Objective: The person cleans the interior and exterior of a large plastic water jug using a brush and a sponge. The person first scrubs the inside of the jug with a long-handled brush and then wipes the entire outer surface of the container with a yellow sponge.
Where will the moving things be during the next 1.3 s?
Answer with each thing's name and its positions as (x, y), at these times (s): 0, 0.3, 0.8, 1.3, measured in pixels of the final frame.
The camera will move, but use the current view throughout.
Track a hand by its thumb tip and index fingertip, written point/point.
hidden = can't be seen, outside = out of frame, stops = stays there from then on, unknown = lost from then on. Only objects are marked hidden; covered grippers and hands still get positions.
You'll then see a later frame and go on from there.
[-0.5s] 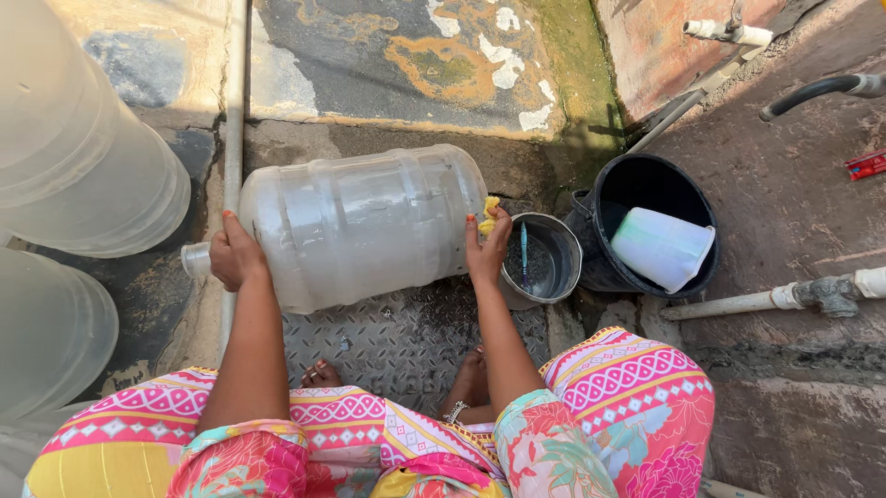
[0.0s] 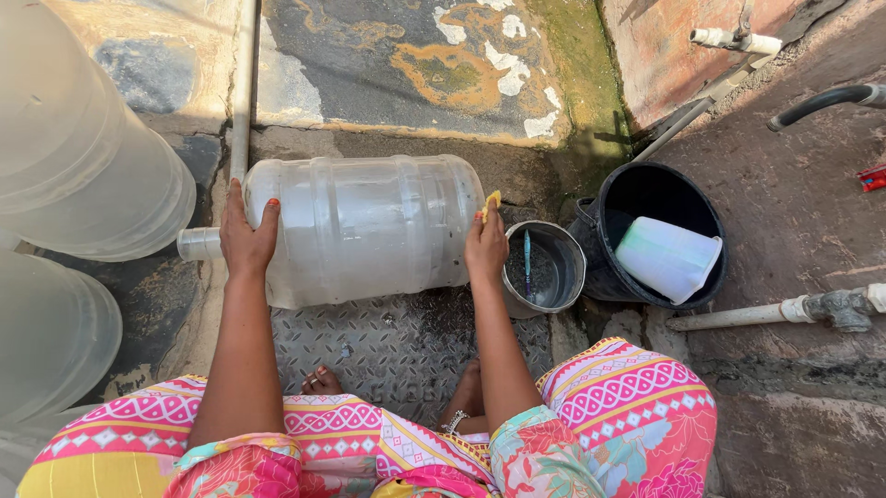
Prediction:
yellow sponge: (491, 203) (313, 238) (485, 254) (484, 278)
left hand: (277, 203)/(236, 179) (277, 193)/(244, 171) (273, 193)/(244, 174) (211, 218)/(214, 254)
right hand: (478, 214)/(492, 198) (314, 287)/(316, 241) (496, 240)/(490, 236) (484, 257)/(485, 260)

